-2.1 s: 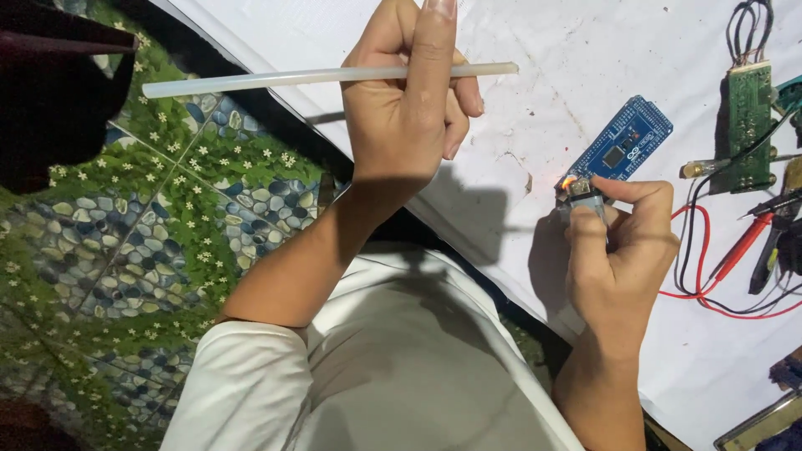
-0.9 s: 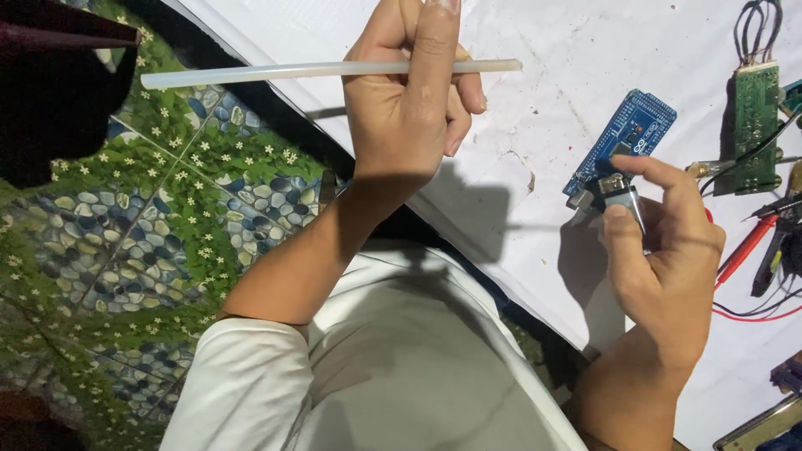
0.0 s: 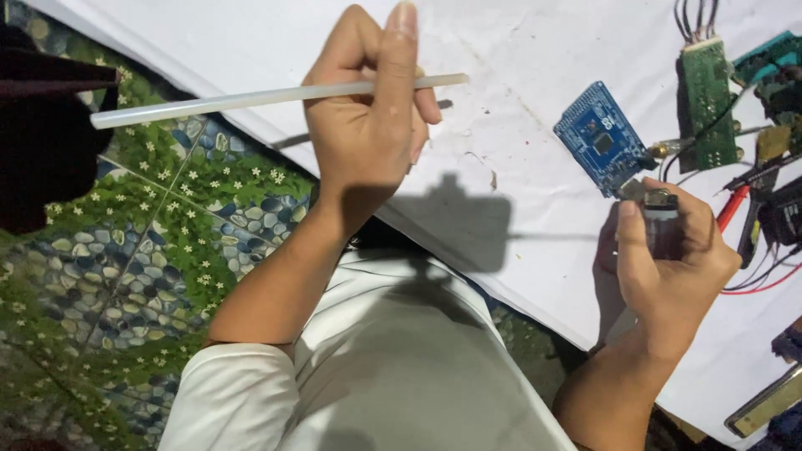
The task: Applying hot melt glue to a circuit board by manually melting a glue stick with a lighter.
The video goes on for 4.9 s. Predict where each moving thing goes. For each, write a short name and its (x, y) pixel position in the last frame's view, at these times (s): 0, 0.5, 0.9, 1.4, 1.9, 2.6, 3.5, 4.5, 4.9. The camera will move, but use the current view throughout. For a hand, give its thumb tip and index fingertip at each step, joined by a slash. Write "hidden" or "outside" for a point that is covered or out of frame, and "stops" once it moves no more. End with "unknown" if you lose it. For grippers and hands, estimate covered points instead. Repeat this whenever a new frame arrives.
lighter with metal top: (662, 220) (645, 201) (648, 199) (648, 197) (644, 198) (639, 199) (701, 213) (612, 223) (583, 222)
right hand: (635, 205)/(652, 187) (617, 180)/(640, 206) (621, 180)/(635, 190) (616, 177)/(633, 184) (613, 179)/(633, 188) (609, 185)/(636, 182) (666, 193)/(671, 191) (577, 205)/(587, 189) (581, 213)/(584, 180)

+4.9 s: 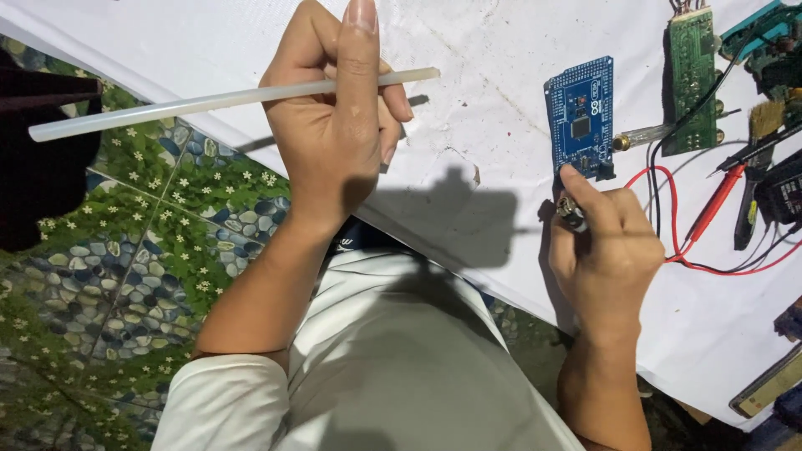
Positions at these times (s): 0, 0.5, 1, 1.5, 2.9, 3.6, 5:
translucent hot glue stick: (236, 96) (231, 97) (233, 97) (228, 98) (228, 97) (223, 97) (219, 97)
lighter with metal top: (571, 214) (618, 217) (603, 225) (581, 208) (571, 207) (570, 204) (599, 221)
blue Arduino circuit board: (580, 123) (579, 125) (581, 124) (581, 124) (581, 124) (581, 124) (564, 127)
right hand: (570, 204)/(570, 172) (592, 203)/(622, 163) (589, 220)/(603, 199) (584, 211)/(598, 212) (580, 213)/(589, 196) (572, 207)/(589, 198) (583, 177)/(590, 159)

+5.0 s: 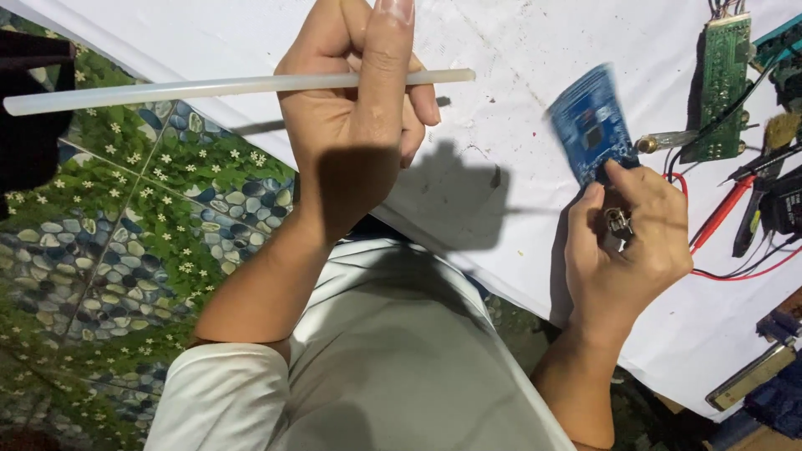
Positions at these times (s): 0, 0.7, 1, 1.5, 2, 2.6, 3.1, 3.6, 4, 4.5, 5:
translucent hot glue stick: (241, 85) (242, 87) (242, 87) (242, 86) (240, 87) (240, 89) (248, 92) (262, 93) (276, 93) (297, 95) (305, 96)
lighter with metal top: (619, 229) (637, 222) (644, 219) (646, 221) (628, 220) (606, 221) (663, 224) (635, 271) (652, 269) (649, 274) (660, 286)
blue Arduino circuit board: (593, 130) (584, 138) (583, 138) (582, 139) (581, 138) (587, 135) (582, 152) stops
left hand: (398, 9)/(400, 73) (399, 17)/(402, 74) (399, 14)/(403, 71) (398, 13)/(400, 75) (398, 18)/(402, 74) (398, 23)/(403, 74) (399, 20)/(398, 77) (414, 9)/(407, 72) (424, 5)/(412, 73) (433, 4)/(412, 76) (441, 4)/(416, 80)
right hand: (605, 183)/(615, 165) (595, 182)/(620, 164) (593, 179)/(616, 167) (605, 183)/(616, 167) (594, 183)/(598, 175) (607, 181)/(605, 172) (646, 188)/(660, 163) (616, 230)/(606, 233) (630, 224)/(626, 224) (646, 227)/(616, 233) (630, 240)/(616, 238)

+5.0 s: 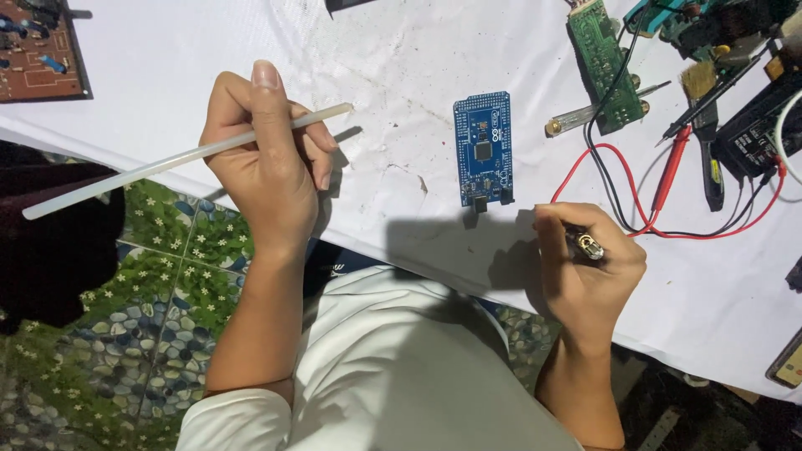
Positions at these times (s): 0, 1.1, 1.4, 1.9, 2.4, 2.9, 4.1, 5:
translucent hot glue stick: (190, 155) (204, 156) (208, 159) (206, 155) (206, 155) (207, 157) (221, 159) (376, 209)
lighter with metal top: (586, 248) (533, 226) (506, 254) (535, 200) (526, 219) (525, 193) (574, 214) (533, 244)
blue Arduino circuit board: (482, 150) (486, 153) (475, 164) (471, 163) (460, 165) (440, 153) (501, 173) (502, 173)
left hand: (265, 74)/(286, 125) (284, 77)/(291, 127) (320, 81)/(294, 124) (294, 77)/(291, 125) (293, 76)/(290, 122) (293, 78)/(290, 124) (315, 80)/(307, 132) (460, 189)/(438, 218)
right hand: (545, 212)/(540, 214) (493, 207)/(511, 191) (470, 242)/(476, 216) (471, 213)/(533, 128) (474, 205)/(507, 208) (473, 210)/(508, 130) (513, 222)/(558, 169) (489, 242)/(500, 216)

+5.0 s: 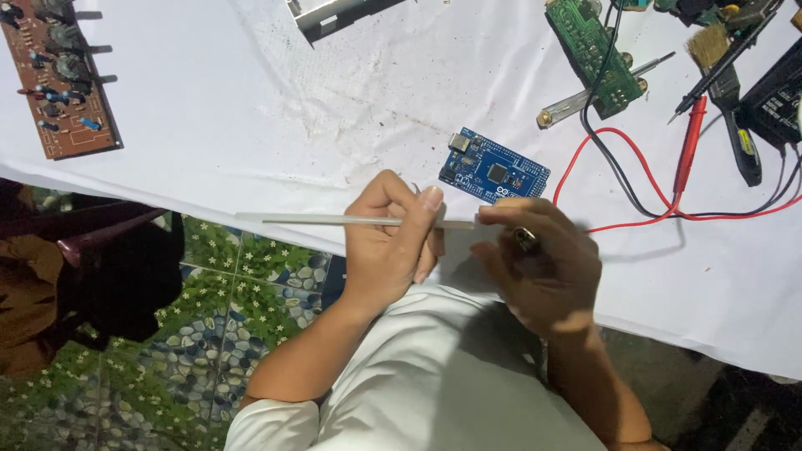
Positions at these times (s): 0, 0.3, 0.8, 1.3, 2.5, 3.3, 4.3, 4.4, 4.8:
translucent hot glue stick: (357, 220) (356, 217) (356, 219) (356, 220) (356, 214) (367, 211) (330, 236) (294, 262) (285, 229)
lighter with metal top: (523, 241) (517, 253) (524, 257) (532, 252) (512, 279) (522, 279) (557, 248) (562, 233) (537, 197)
left hand: (435, 194)/(419, 223) (431, 190)/(425, 214) (438, 191)/(430, 215) (426, 189)/(428, 215) (427, 190)/(428, 221) (445, 192)/(442, 226) (385, 191)/(400, 211) (351, 206)/(366, 226) (336, 174)/(344, 202)
right hand: (479, 242)/(486, 215) (465, 230)/(468, 220) (471, 226)/(478, 223) (477, 236)/(480, 237) (476, 245)/(481, 241) (484, 249)/(492, 248) (521, 234)/(528, 219) (533, 231)/(546, 202) (494, 222)/(538, 160)

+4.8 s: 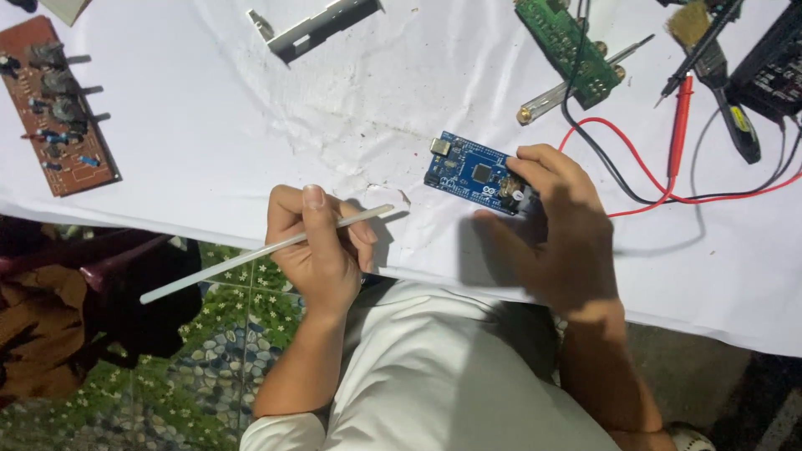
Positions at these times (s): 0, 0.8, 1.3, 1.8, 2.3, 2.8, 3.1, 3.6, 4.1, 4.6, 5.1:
translucent hot glue stick: (269, 249) (280, 253) (276, 249) (278, 249) (275, 250) (259, 253) (259, 256) (284, 261) (363, 197) (340, 190) (363, 198)
lighter with metal top: (519, 197) (503, 202) (517, 207) (513, 191) (500, 166) (531, 167) (532, 172) (536, 187) (549, 158) (539, 177) (541, 185)
blue Arduino circuit board: (479, 173) (485, 172) (486, 190) (482, 199) (473, 210) (475, 192) (477, 192) (467, 188) (479, 196) (459, 201) (471, 213)
left hand: (314, 193)/(326, 218) (364, 194)/(345, 225) (349, 191)/(337, 222) (349, 190)/(336, 221) (348, 191)/(336, 222) (337, 196)/(329, 224) (337, 200)/(330, 227) (379, 209)/(358, 241) (483, 173)/(464, 165) (426, 165)/(406, 206) (471, 183)/(464, 174)
right hand: (478, 225)/(517, 160) (493, 209)/(496, 173) (479, 206)/(513, 164) (473, 199)/(509, 156) (498, 167)/(482, 145) (521, 168)/(513, 163) (531, 179)/(513, 169) (504, 183)/(514, 174) (540, 177)/(529, 134) (527, 177)/(530, 162) (503, 188)/(512, 179)

